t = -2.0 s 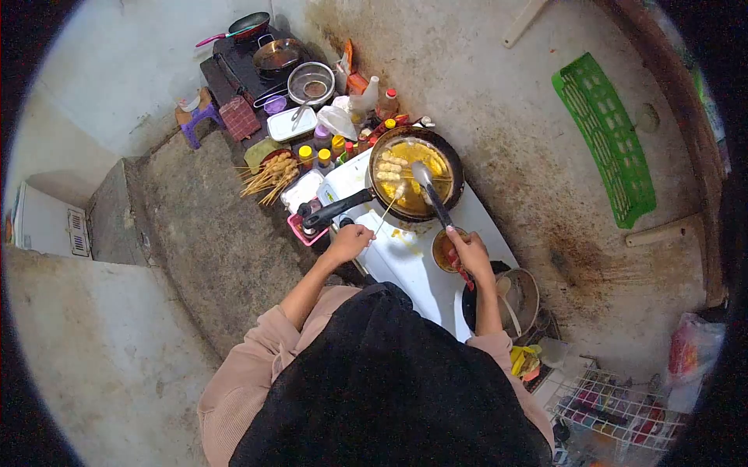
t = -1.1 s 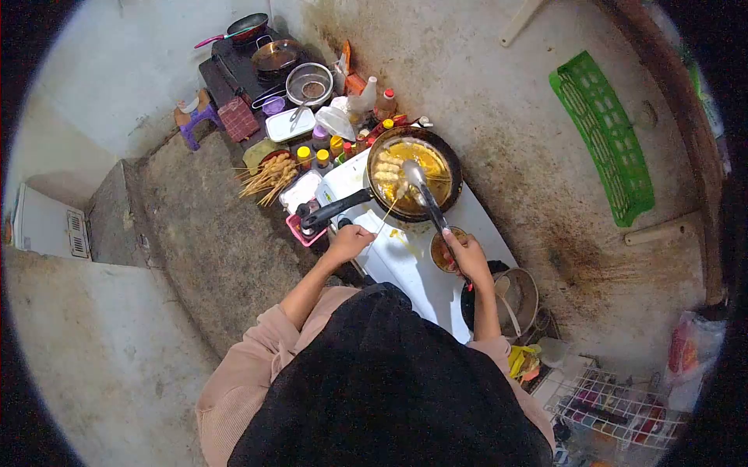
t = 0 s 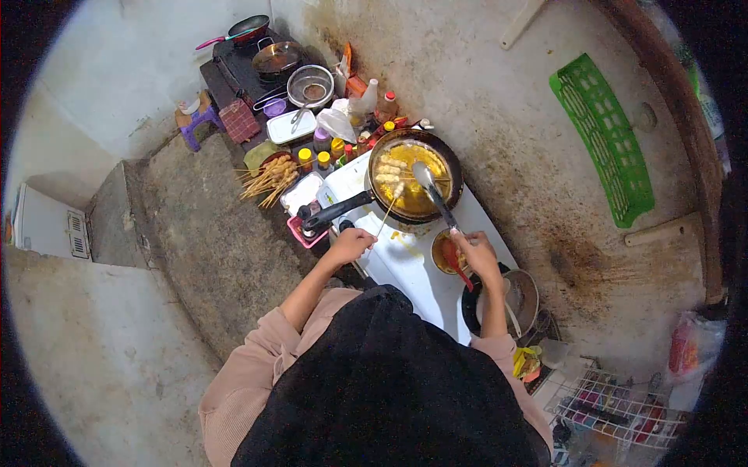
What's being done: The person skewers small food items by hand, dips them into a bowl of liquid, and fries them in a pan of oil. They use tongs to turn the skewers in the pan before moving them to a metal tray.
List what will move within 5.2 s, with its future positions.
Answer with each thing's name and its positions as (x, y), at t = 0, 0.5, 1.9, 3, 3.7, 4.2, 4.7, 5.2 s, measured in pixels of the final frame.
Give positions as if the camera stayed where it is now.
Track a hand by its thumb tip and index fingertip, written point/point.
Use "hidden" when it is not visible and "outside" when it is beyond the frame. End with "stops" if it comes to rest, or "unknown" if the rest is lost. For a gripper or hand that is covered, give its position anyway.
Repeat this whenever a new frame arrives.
black-handled metal tongs: (439, 202) (457, 195) (465, 173) (443, 150) (448, 150) (445, 160) (442, 167) (439, 178)
skewer of pale food balls: (389, 208) (375, 195) (372, 177) stops
skewer of fried food balls: (404, 163) (404, 163) (420, 149) (415, 147) (413, 148) stops
left hand: (375, 238)/(373, 245) (359, 225)/(357, 229) (357, 202)/(359, 206) (358, 203)/(359, 210) (350, 202)/(354, 206) stops
right hand: (457, 230)/(469, 242) (476, 226)/(489, 200) (480, 175)/(485, 190) (468, 167)/(477, 157) (475, 168)/(480, 150) (473, 178)/(477, 160) (471, 186)/(472, 163) (466, 187)/(472, 185)

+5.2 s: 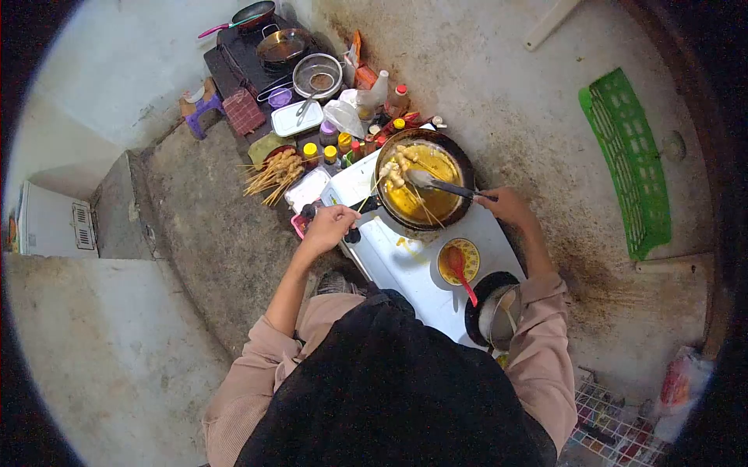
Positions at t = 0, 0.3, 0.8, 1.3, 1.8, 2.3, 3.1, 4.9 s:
black-handled metal tongs: (450, 188) (455, 183) (461, 191) (450, 206) (439, 204) (452, 203) (468, 208) (450, 191)
skewer of pale food balls: (374, 189) (386, 189) (377, 182) (369, 185) (370, 186) (387, 194) (395, 195) hidden
left hand: (353, 217)/(357, 219) (366, 212)/(370, 214) (358, 210)/(363, 213) (351, 213)/(354, 218) (351, 216)/(353, 220) (369, 218)/(366, 224) (376, 219)/(379, 223) unknown
right hand: (478, 200)/(484, 196) (485, 199)/(492, 202) (485, 216)/(493, 195) (473, 231)/(478, 203) (464, 223)/(470, 212) (474, 226)/(479, 219) (484, 236)/(497, 217) (468, 216)/(479, 200)

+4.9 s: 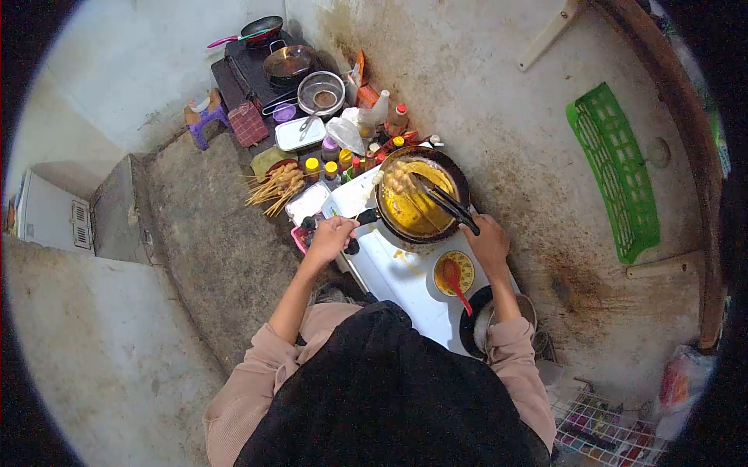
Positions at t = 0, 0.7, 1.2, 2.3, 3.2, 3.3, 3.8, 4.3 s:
black-handled metal tongs: (446, 203) (440, 206) (450, 213) (444, 226) (461, 224) (464, 228) (472, 234) (469, 233)
skewer of pale food balls: hidden (377, 201) (389, 216) (390, 222) (394, 218) (393, 217) (397, 226) (403, 223)
right hand: (463, 227)/(473, 212) (459, 231)/(470, 218) (476, 245)/(481, 247) (462, 248)/(467, 266) (473, 257)/(487, 246) (475, 258)/(489, 247) (480, 264)/(494, 256) (476, 265)/(491, 257)

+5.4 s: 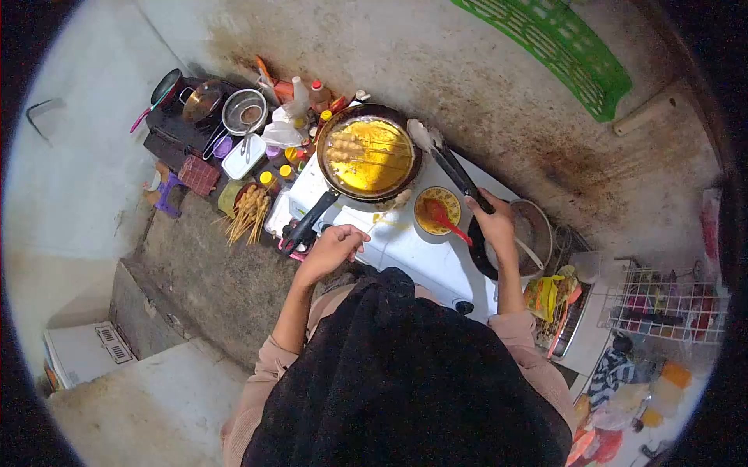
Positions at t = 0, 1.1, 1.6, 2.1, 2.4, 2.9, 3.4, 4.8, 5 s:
black-handled metal tongs: (451, 166) (463, 179) (467, 180) (463, 179) (462, 178) (460, 178) (457, 178) (434, 193) (458, 199)
skewer of pale food balls: (388, 211) (415, 224) (412, 225) (415, 226) (412, 217) (410, 220) (418, 232) hidden hidden
left hand: (359, 237)/(367, 240) (401, 247)/(401, 253) (395, 247)/(390, 253) (402, 239)/(401, 250) (398, 217)/(390, 226) (391, 224)/(381, 227) (399, 241)/(389, 241) (368, 246)/(366, 243) (407, 252)/(405, 249)
right hand: (469, 200)/(481, 191) (479, 215)/(490, 208) (482, 216)/(492, 209) (480, 216)/(490, 209) (479, 215)/(489, 209) (479, 216)/(490, 208) (476, 215)/(486, 207) (454, 232)/(467, 217) (476, 248)/(492, 232)

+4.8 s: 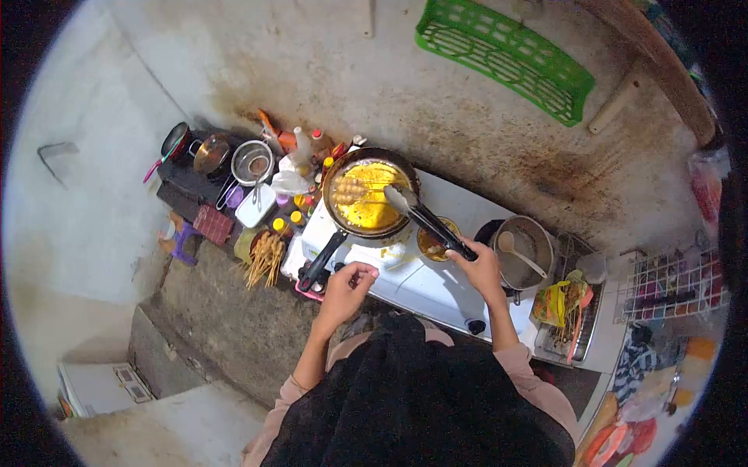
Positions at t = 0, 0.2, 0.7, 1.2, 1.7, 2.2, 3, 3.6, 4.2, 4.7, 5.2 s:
black-handled metal tongs: (430, 222) (448, 225) (585, 313) (565, 323) (565, 327) (576, 325) stops
left hand: (374, 274)/(373, 272) (409, 275)/(407, 273) (536, 347)/(534, 344) (552, 368)/(548, 367) (541, 373)/(535, 373) (554, 424)/(548, 423) (640, 434)/(636, 429) (676, 388)/(677, 383) (672, 379)/(676, 372) stops
right hand: (451, 254)/(462, 239) (471, 265)/(487, 249) (582, 349)/(605, 350) (568, 347)/(586, 350) (568, 354)/(584, 352) (538, 448)/(543, 445) outside outside outside outside outside

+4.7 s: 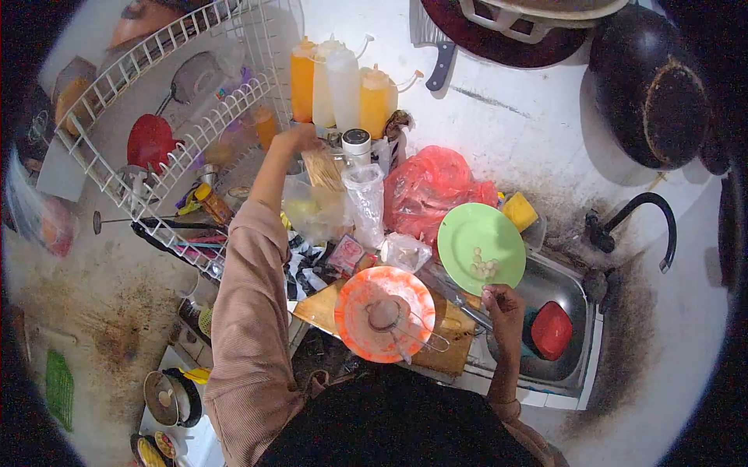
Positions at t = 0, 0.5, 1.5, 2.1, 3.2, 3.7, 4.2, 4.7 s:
bamboo skewer: hidden hidden (402, 314) (444, 268) (445, 258) (429, 246) (450, 253) (444, 253)
small pale food ball: hidden hidden hidden (481, 236) (467, 244) (436, 240) (448, 255) (448, 251)
left hand: (320, 148)/(316, 144) (324, 151)/(318, 146) (410, 277)/(418, 281) (417, 286)/(418, 281) (425, 275)/(427, 268) (416, 263)/(417, 256) (423, 273)/(424, 265) (423, 270)/(424, 261)
right hand: (485, 294)/(484, 293) (486, 310)/(486, 307) (426, 308)/(424, 315) (478, 240)/(478, 236) (472, 245)/(462, 241) (483, 254)/(478, 241) (482, 239)/(480, 235) (477, 236)/(470, 232)

